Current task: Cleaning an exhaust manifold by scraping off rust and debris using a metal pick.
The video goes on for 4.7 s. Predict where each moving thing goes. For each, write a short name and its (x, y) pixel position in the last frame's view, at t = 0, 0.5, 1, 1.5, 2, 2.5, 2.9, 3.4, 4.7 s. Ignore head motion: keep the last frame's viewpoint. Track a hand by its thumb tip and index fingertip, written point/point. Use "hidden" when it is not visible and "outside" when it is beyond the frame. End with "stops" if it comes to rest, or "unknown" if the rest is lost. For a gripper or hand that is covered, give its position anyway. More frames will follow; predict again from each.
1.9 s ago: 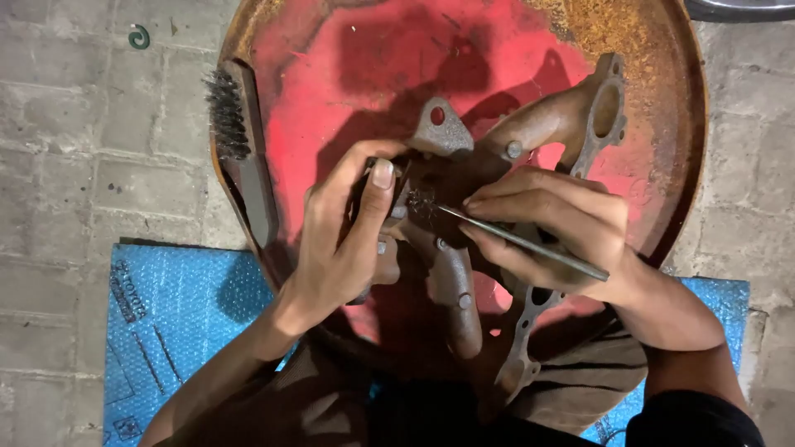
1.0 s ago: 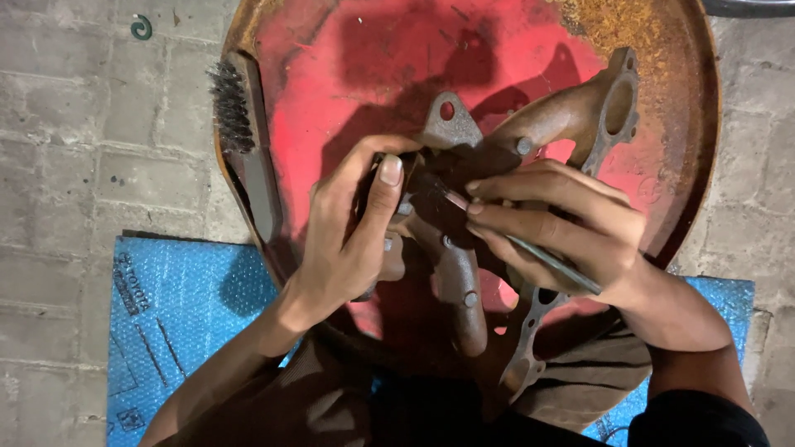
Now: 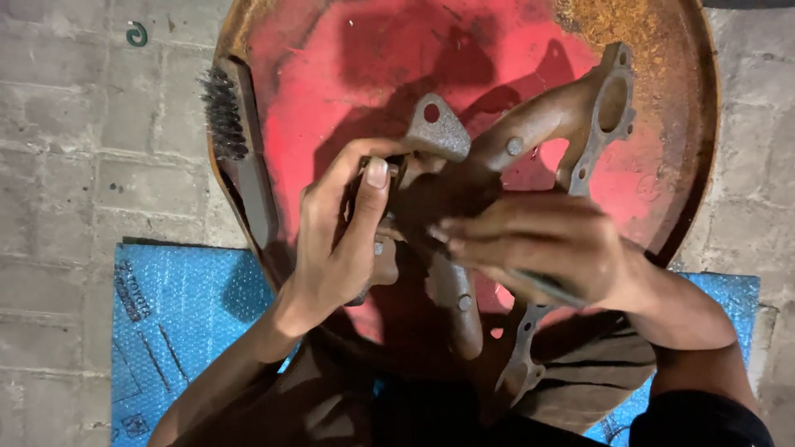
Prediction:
thin metal pick with wire-bristle tip: (504, 264) (508, 237) (508, 254) (502, 258) (502, 254) (502, 257) (511, 230) (508, 247) (506, 240)
right hand: (470, 261)/(463, 254) (470, 226)/(463, 218) (472, 252)/(473, 244) (468, 255)/(463, 245) (467, 252)/(463, 242) (465, 257)/(461, 248) (476, 216)/(475, 205) (470, 240)/(470, 234) (469, 217)/(469, 220)

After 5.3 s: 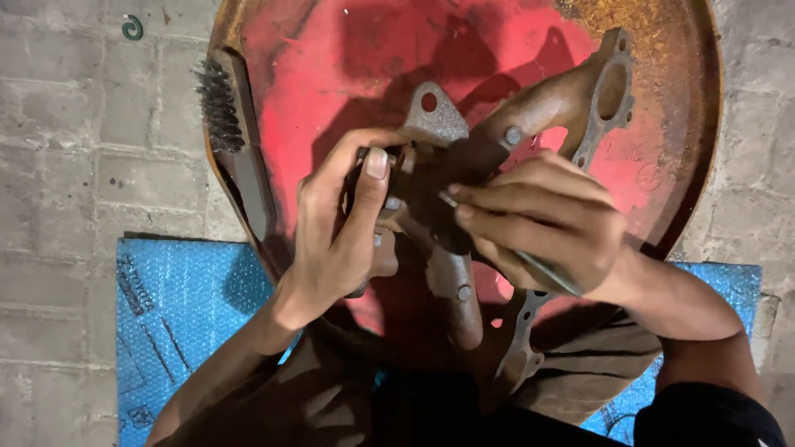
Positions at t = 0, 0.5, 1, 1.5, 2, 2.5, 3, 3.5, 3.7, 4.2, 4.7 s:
thin metal pick with wire-bristle tip: (504, 241) (513, 224) (499, 251) (500, 236) (503, 253) (497, 262) (497, 258) (521, 244) (506, 220) (508, 224) (501, 241)
right hand: (465, 226)/(462, 221) (476, 198)/(473, 201) (463, 255)/(455, 243) (465, 229)/(457, 221) (464, 253)/(454, 245) (460, 256)/(454, 253) (456, 251)/(456, 247) (475, 237)/(476, 229) (463, 212)/(457, 199) (464, 213)/(465, 201) (465, 237)/(461, 229)

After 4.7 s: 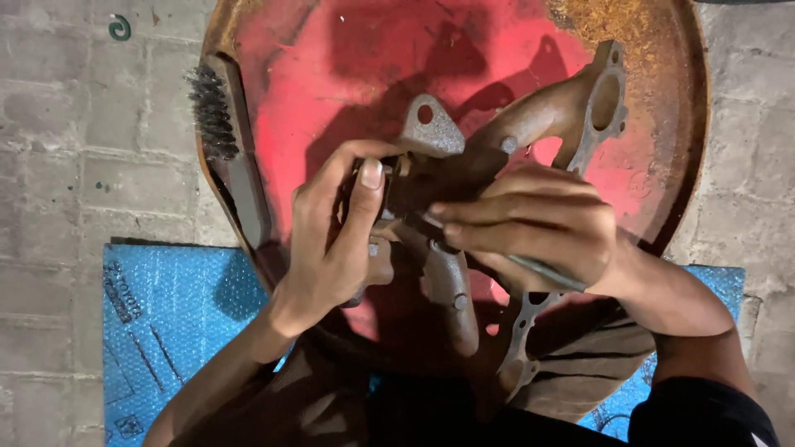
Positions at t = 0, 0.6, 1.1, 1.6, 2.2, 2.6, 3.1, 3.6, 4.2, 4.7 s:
thin metal pick with wire-bristle tip: (498, 251) (505, 236) (499, 248) (497, 253) (505, 233) (497, 251) (495, 254) (501, 247) (502, 233) (507, 227)
right hand: (462, 246)/(458, 239) (467, 225)/(466, 220) (463, 241)/(459, 234) (459, 249)/(455, 243) (468, 225)/(463, 214) (459, 247)/(457, 241) (456, 245)/(454, 240) (458, 238)/(458, 236) (462, 219)/(463, 217) (466, 214)/(461, 206)

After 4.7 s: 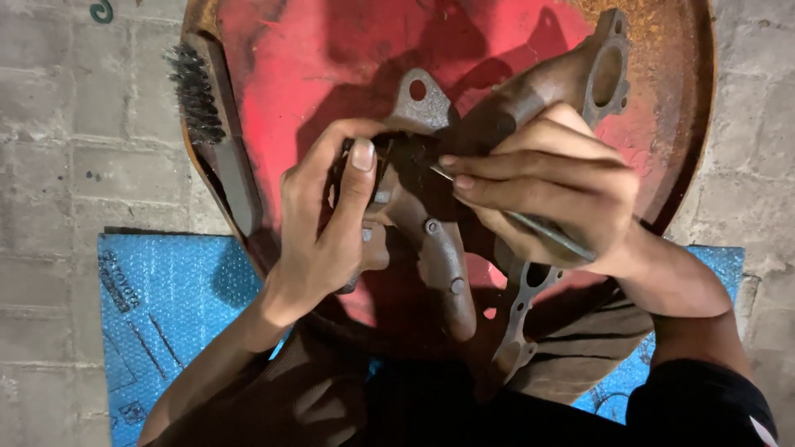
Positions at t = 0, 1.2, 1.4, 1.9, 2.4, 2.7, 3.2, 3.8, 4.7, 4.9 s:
thin metal pick with wire-bristle tip: (504, 210) (488, 246) (494, 231) (500, 217) (499, 215) (501, 203) (499, 214) (493, 228) (489, 237) (499, 206)
left hand: (370, 152)/(389, 142) (377, 151)/(396, 134) (373, 152)/(396, 135) (378, 153)/(401, 135) (373, 155)/(392, 139) (373, 152)/(389, 137) (372, 151)/(394, 133) (373, 150)/(403, 129) (373, 150)/(390, 133) (375, 151)/(405, 130)
right hand: (461, 197)/(456, 188) (452, 243)/(442, 239) (453, 217)/(451, 215) (460, 208)/(455, 202) (455, 205)/(456, 200) (461, 192)/(455, 183) (453, 203)/(456, 195) (450, 212)/(447, 210) (446, 226)/(446, 220) (456, 192)/(453, 189)

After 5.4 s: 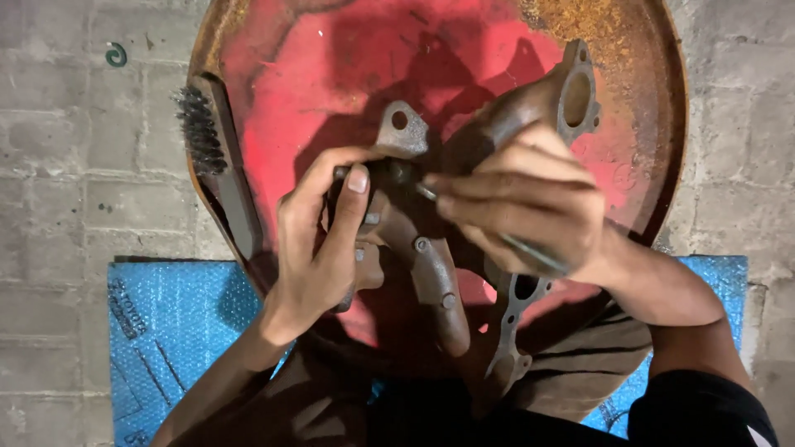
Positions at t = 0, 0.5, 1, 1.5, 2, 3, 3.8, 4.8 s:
thin metal pick with wire-bristle tip: (486, 226) (484, 243) (484, 247) (477, 258) (477, 257) (486, 231) (484, 232) (475, 260)
right hand: (445, 213)/(444, 208) (442, 235)/(438, 228) (444, 237)/(442, 237) (441, 256)/(436, 256) (441, 261)/(438, 249) (446, 227)/(438, 215) (444, 223)/(444, 221) (441, 258)/(438, 255)

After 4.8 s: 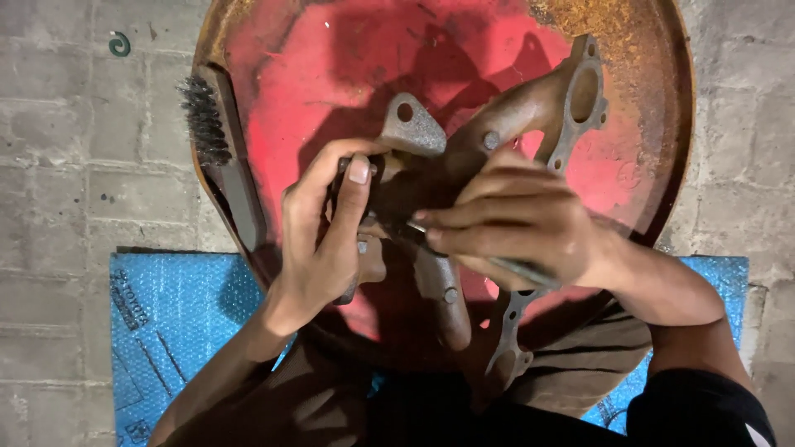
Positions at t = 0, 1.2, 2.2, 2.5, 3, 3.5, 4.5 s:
thin metal pick with wire-bristle tip: (478, 255) (476, 249) (488, 236) (487, 221) (490, 222) stops
left hand: (363, 169)/(385, 155) (385, 190)/(384, 147) (389, 203)/(378, 160) (388, 210)/(385, 154) (392, 187)/(385, 152) (386, 195)/(377, 158) (374, 188)/(378, 161)
right hand: (443, 252)/(441, 249) (440, 246)/(433, 240) (456, 235)/(450, 219) (461, 218)/(450, 201) (466, 217)/(453, 202) (470, 220)/(464, 194) (483, 219)/(467, 197)

